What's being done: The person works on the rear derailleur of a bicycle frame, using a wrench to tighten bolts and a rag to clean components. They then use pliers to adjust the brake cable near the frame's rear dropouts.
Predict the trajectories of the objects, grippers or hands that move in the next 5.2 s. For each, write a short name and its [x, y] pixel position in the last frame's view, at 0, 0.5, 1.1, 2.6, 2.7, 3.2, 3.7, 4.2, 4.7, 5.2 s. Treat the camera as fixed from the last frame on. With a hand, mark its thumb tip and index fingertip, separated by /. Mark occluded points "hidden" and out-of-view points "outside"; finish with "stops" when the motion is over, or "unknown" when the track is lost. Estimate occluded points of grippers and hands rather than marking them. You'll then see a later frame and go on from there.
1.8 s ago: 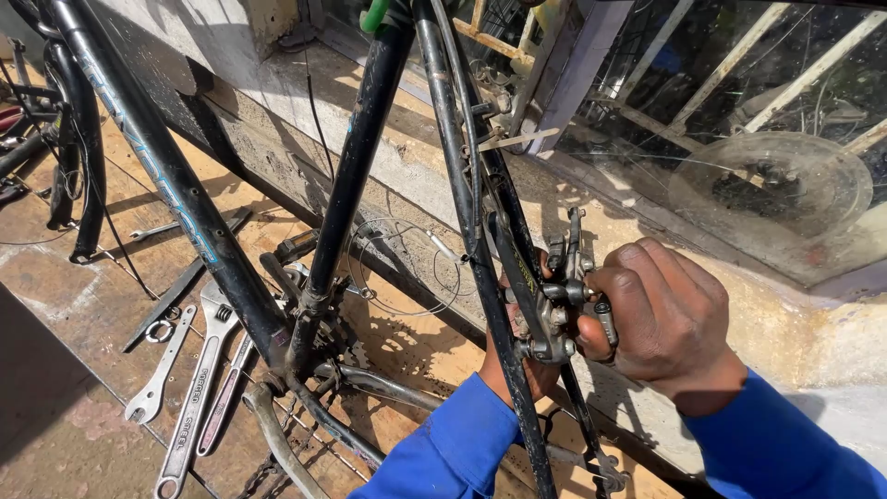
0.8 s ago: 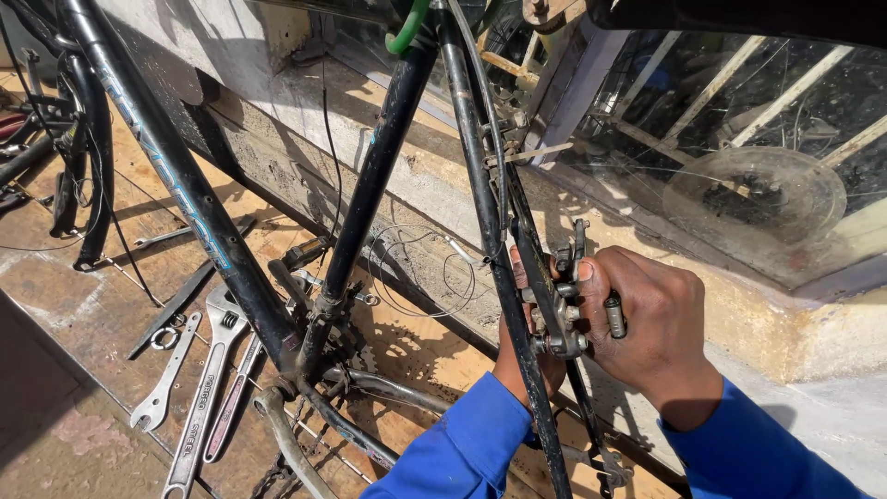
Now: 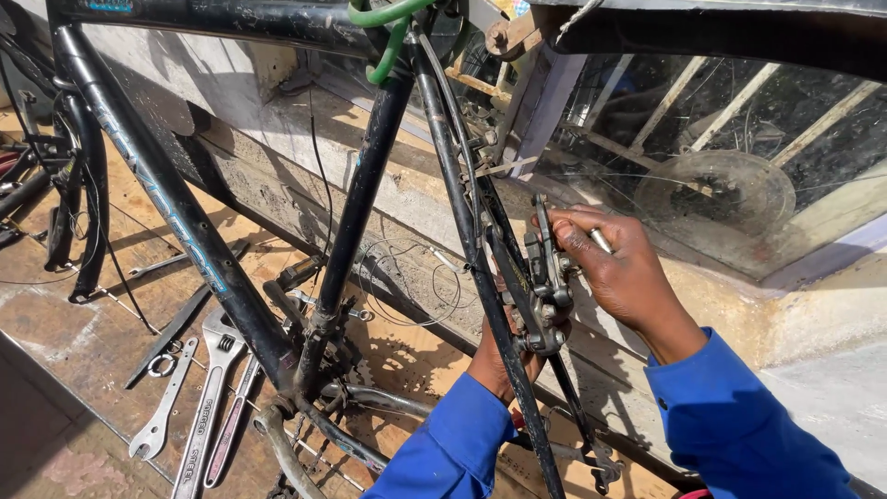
folding hex key multi-tool: [600, 243] [600, 244] [597, 250] [590, 256] [587, 254] [592, 256] [598, 261] outside outside outside
dark metal V-brake arm: [547, 247] [543, 244] [547, 243] [527, 253] [527, 249] [533, 254] [549, 256] [562, 301] stops
left hand: [544, 261]/[579, 264] [490, 281]/[512, 285] [471, 288]/[488, 293] [491, 253]/[501, 221] [493, 265]/[507, 236] [503, 266]/[497, 269] [503, 316]/[482, 313] outside outside outside
right hand: [564, 221]/[545, 214] [553, 219]/[534, 231] [549, 219]/[546, 254] [538, 247]/[526, 228] [536, 242]/[529, 250] [540, 246]/[528, 245] [557, 252]/[552, 237] outside/[486, 436] outside outside

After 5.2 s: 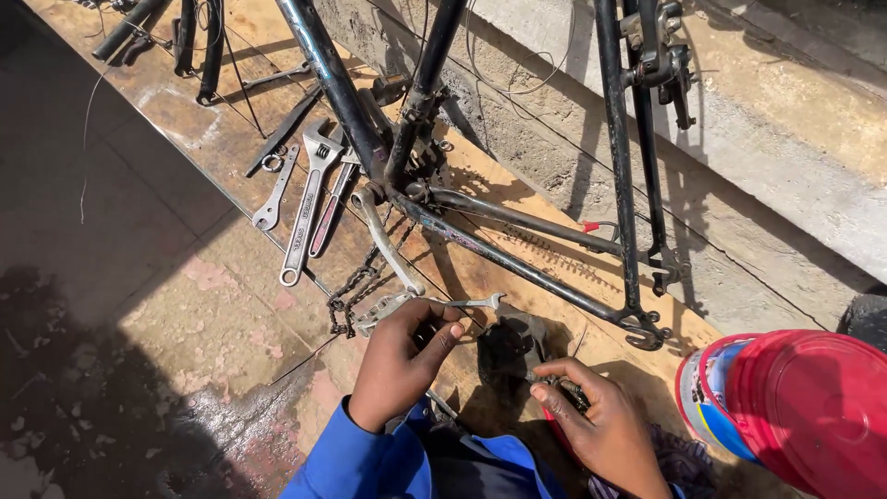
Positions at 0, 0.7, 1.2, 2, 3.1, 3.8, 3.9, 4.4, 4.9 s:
folding hex key multi-tool: [568, 395] hidden hidden hidden [532, 376] [517, 369] [519, 370] [492, 350] [509, 366]
purple striped rag: [676, 460] [676, 460] [673, 483] [487, 306] [489, 294] stops
left hand: [461, 325]/[457, 326] [441, 322]/[452, 336] [536, 361]/[543, 366] [463, 321]/[475, 303] [468, 291]/[450, 303] [520, 383]/[511, 346] [508, 374]/[511, 348] [486, 353]/[473, 348] [513, 389]/[517, 345]
right hand: [536, 381]/[531, 378] [623, 455]/[681, 441] [659, 453]/[666, 471] [473, 363]/[463, 322] [520, 337]/[498, 309] [558, 323]/[490, 310] [556, 327]/[497, 316] [497, 360]/[482, 321] [535, 372]/[516, 368]

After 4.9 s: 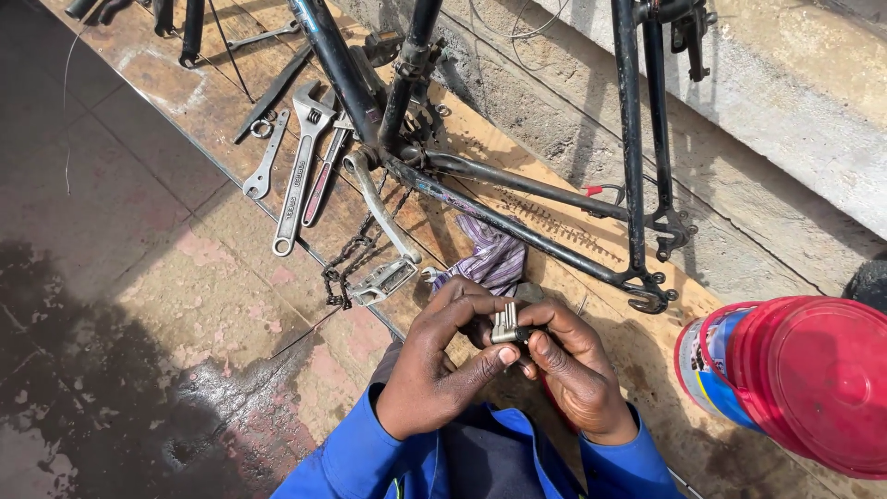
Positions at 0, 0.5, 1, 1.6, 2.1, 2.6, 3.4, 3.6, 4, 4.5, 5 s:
folding hex key multi-tool: [509, 328] [502, 333] [503, 334] [516, 338] [516, 345] [510, 343] [511, 338] [511, 340] [520, 348] [522, 365] [494, 332]
left hand: [514, 349]/[518, 305] [512, 344]/[493, 325] [522, 340]/[488, 332] [525, 338]/[512, 339] [512, 330]/[502, 333] [501, 317]/[494, 320] [505, 328]/[496, 334] [501, 330]/[492, 338] [504, 331]/[493, 347] [513, 347]/[502, 352] [476, 336]/[473, 330]
right hand: [536, 335]/[516, 331] [527, 333]/[521, 344] [517, 325]/[514, 339] [526, 315]/[528, 314] [517, 336]/[518, 332] [513, 333]/[515, 337] [516, 328]/[512, 321] [514, 327]/[512, 322] [521, 331]/[522, 328] [524, 326]/[514, 314] [488, 359]/[478, 328]

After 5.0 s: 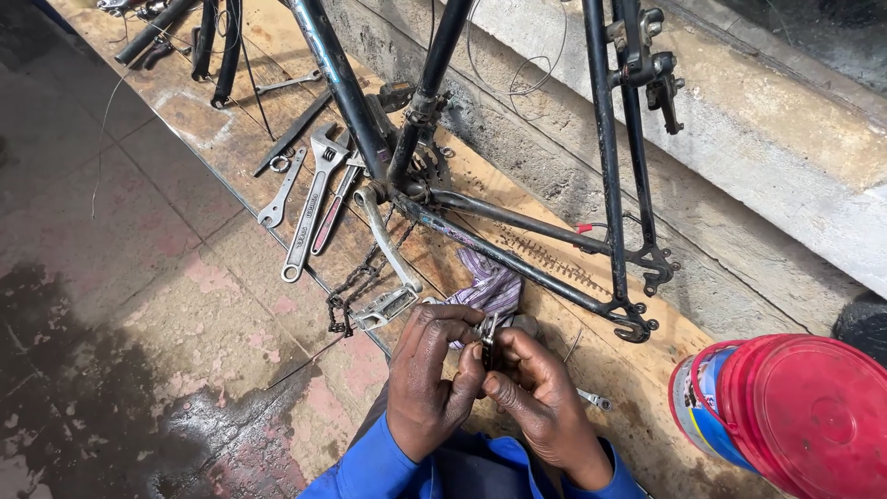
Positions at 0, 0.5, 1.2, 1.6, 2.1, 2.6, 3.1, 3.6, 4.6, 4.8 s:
folding hex key multi-tool: [489, 347] [499, 353] [510, 358] [505, 358] [486, 348] [501, 354] [502, 335] [517, 176] [624, 61] [626, 58]
left hand: [472, 346]/[470, 343] [493, 348]/[484, 338] [506, 358]/[513, 328] [500, 354]/[508, 334] [468, 327]/[479, 337] [498, 343]/[511, 336] [503, 320]/[514, 326] [554, 158]/[564, 181] [643, 62]/[609, 81] [644, 63]/[598, 81]
right hand: [483, 374]/[475, 346] [498, 360]/[484, 361] [508, 360]/[501, 372] [507, 357]/[499, 360] [495, 395]/[495, 331] [500, 360]/[505, 336] [496, 361]/[499, 331] [629, 256]/[630, 202] [677, 77]/[669, 35] [678, 75]/[669, 35]

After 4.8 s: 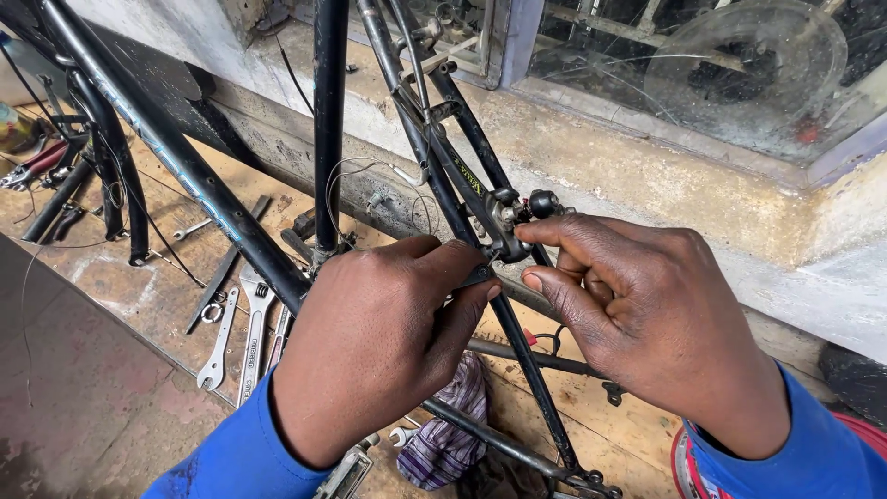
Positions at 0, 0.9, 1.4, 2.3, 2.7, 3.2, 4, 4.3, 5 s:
folding hex key multi-tool: [475, 279] [501, 271] [474, 312] [476, 317] [496, 316] [502, 388] [497, 324] [494, 323] [462, 306]
left hand: [495, 286]/[454, 306] [504, 283]/[464, 291] [469, 256]/[522, 276] [466, 288]/[462, 277] [480, 337]/[489, 307] [462, 303]/[491, 347] [471, 299]/[491, 282] [467, 295]/[490, 283] [460, 274]/[484, 279]
right hand: [540, 281]/[520, 232] [522, 285]/[520, 241] [527, 280]/[514, 248] [514, 336]/[448, 314] [500, 330]/[483, 327] [476, 405]/[493, 364] [481, 331]/[510, 311] [478, 325]/[504, 308] [478, 314]/[458, 268]

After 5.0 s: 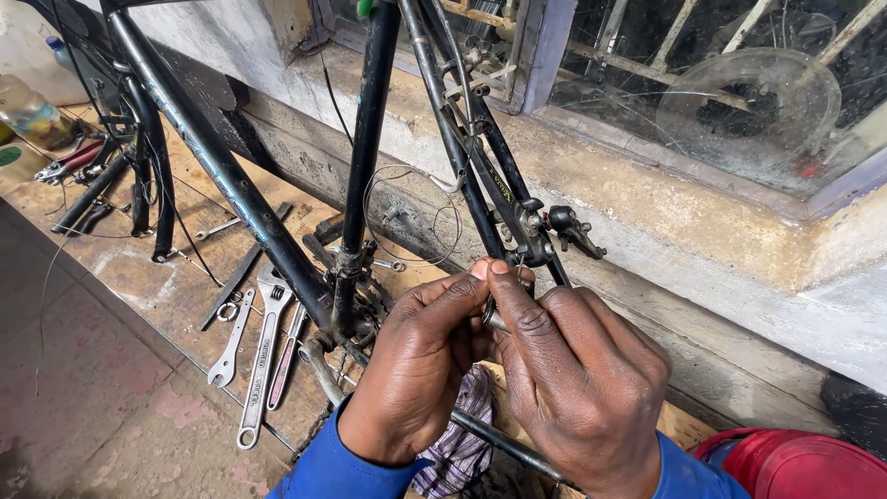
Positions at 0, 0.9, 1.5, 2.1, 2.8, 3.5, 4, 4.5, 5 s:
folding hex key multi-tool: [496, 305] [507, 294] [501, 285] [514, 306] [495, 329] [495, 298] [509, 319] [509, 291] [496, 319]
left hand: [492, 278]/[514, 284] [499, 278]/[535, 267] [459, 264]/[492, 266] [503, 291]/[531, 277] [500, 301]/[523, 286] [485, 306]/[511, 273] [493, 301]/[504, 276] [477, 286]/[505, 272] [484, 358]/[502, 286]
right hand: [514, 310]/[499, 267] [480, 324]/[482, 283] [472, 333]/[466, 294] [519, 333]/[537, 320] [508, 355]/[479, 298] [513, 380]/[473, 336] [494, 354]/[520, 324] [503, 400]/[465, 332] [523, 348]/[503, 330]

